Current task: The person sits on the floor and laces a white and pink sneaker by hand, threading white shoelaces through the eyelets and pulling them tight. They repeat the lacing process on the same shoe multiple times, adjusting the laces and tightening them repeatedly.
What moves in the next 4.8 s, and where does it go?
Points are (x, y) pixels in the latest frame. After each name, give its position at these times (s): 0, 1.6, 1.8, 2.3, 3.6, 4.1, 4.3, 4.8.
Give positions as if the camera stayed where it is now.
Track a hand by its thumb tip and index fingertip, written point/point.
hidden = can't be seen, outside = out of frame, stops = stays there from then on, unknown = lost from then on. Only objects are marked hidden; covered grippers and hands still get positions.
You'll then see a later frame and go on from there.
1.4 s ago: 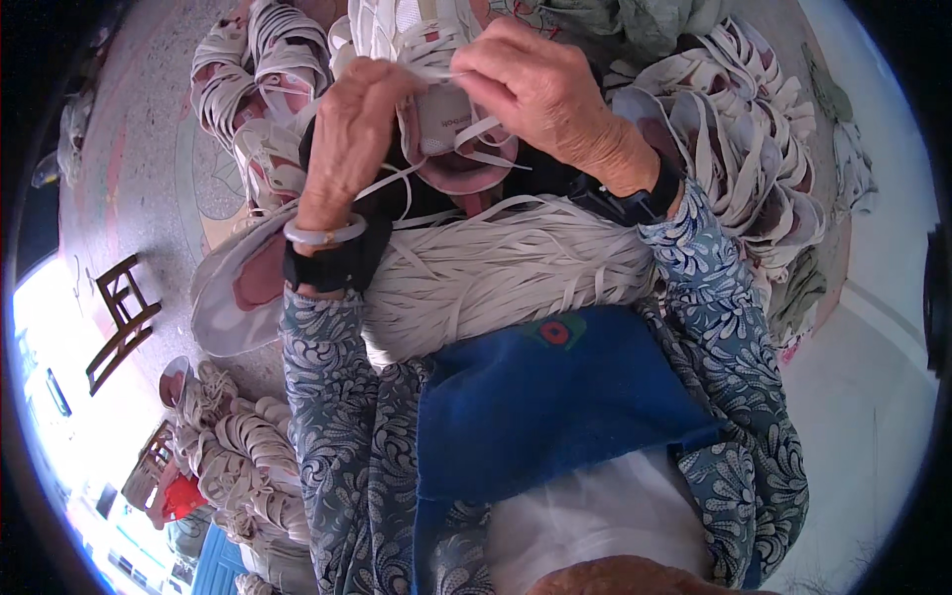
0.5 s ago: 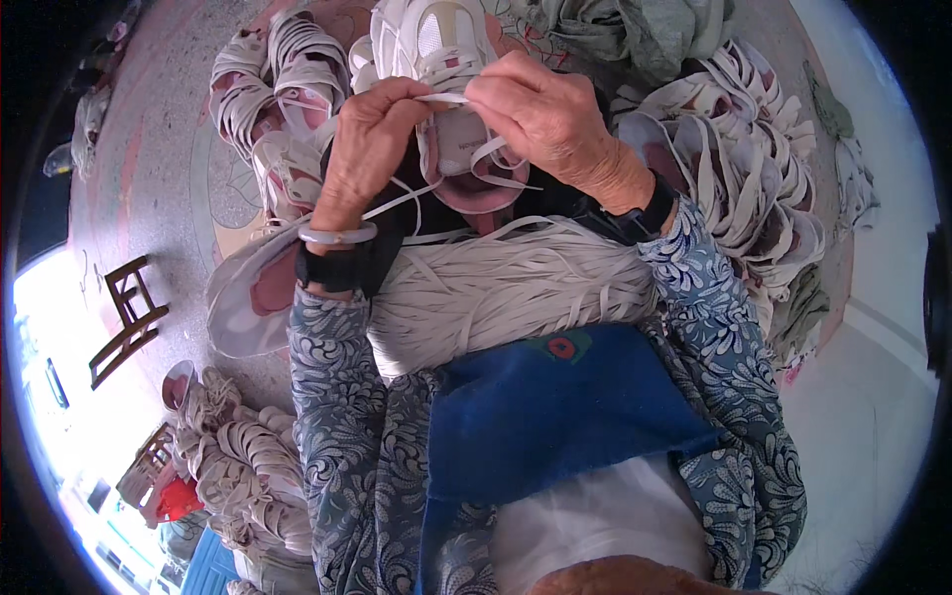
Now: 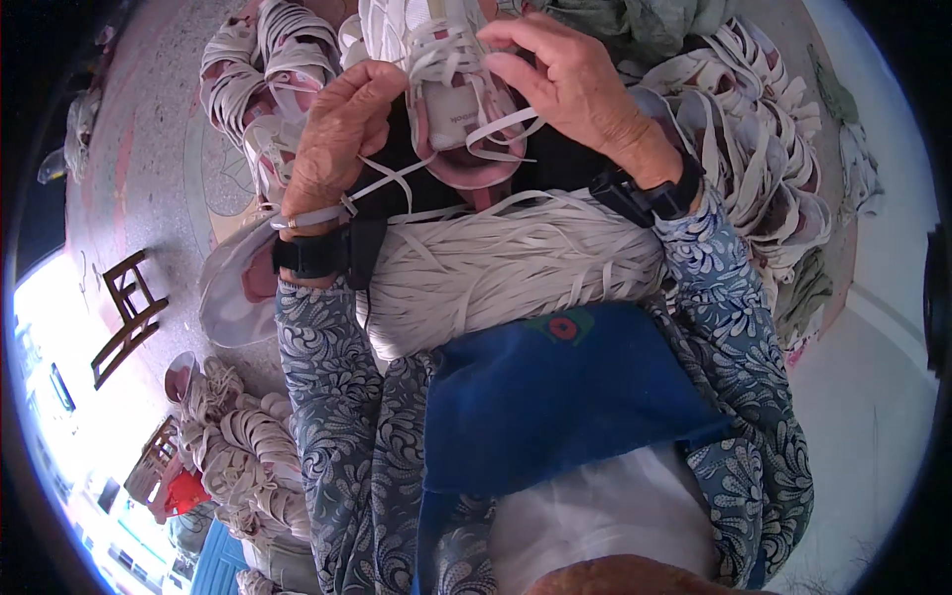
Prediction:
white shoelace: (446, 65) (470, 79) stops
left hand: (394, 75)/(402, 83) (367, 89)/(367, 73) (219, 125)/(213, 87) (79, 435)/(76, 430) (400, 99)/(403, 96) (395, 94)/(401, 94) (399, 92)/(404, 92) (412, 87)/(410, 86)
right hand: (493, 65)/(488, 39) (619, 73)/(615, 49) (539, 91)/(535, 55) (532, 73)/(521, 70) (568, 143)/(566, 123) (534, 117)/(536, 110) (530, 98)/(533, 93) (539, 106)/(546, 100)

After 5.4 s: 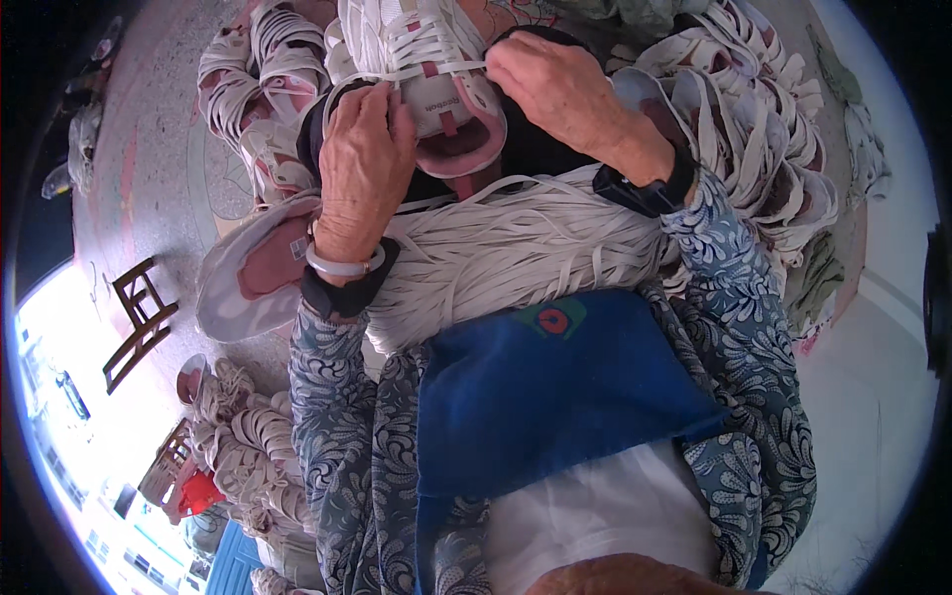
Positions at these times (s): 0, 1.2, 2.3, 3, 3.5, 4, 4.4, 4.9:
white and pink sneaker: (437, 83) (416, 70) (418, 59) (419, 50) (400, 61) (437, 61) (438, 78) (420, 84)
white shoelace: (446, 67) (445, 69) (411, 63) (394, 78) (486, 125) (513, 163) (453, 92) (418, 60)
left hand: (404, 105)/(388, 82) (425, 119)/(425, 95) (419, 110)/(414, 103) (418, 138)/(421, 130) (453, 193)/(476, 196) (416, 119)/(432, 123) (442, 126)/(456, 133) (406, 72)/(393, 61)
right hand: (496, 71)/(496, 63) (465, 60)/(466, 54) (474, 82)/(452, 63) (434, 102)/(438, 102) (584, 198)/(567, 219) (713, 286)/(690, 276) (488, 116)/(487, 94) (443, 98)/(452, 82)

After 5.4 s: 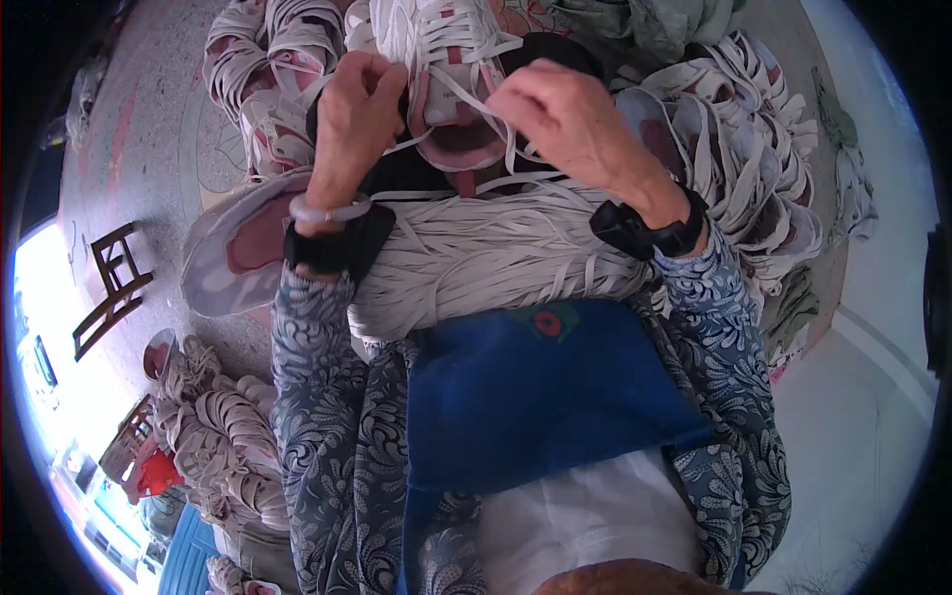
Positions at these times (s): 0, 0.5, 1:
white shoelace: (458, 89) (481, 102) (502, 97)
left hand: (403, 70)/(403, 83) (431, 116)/(453, 121) (421, 91)/(462, 87)
right hand: (502, 102)/(514, 105) (509, 120)/(531, 102) (534, 152)/(537, 170)

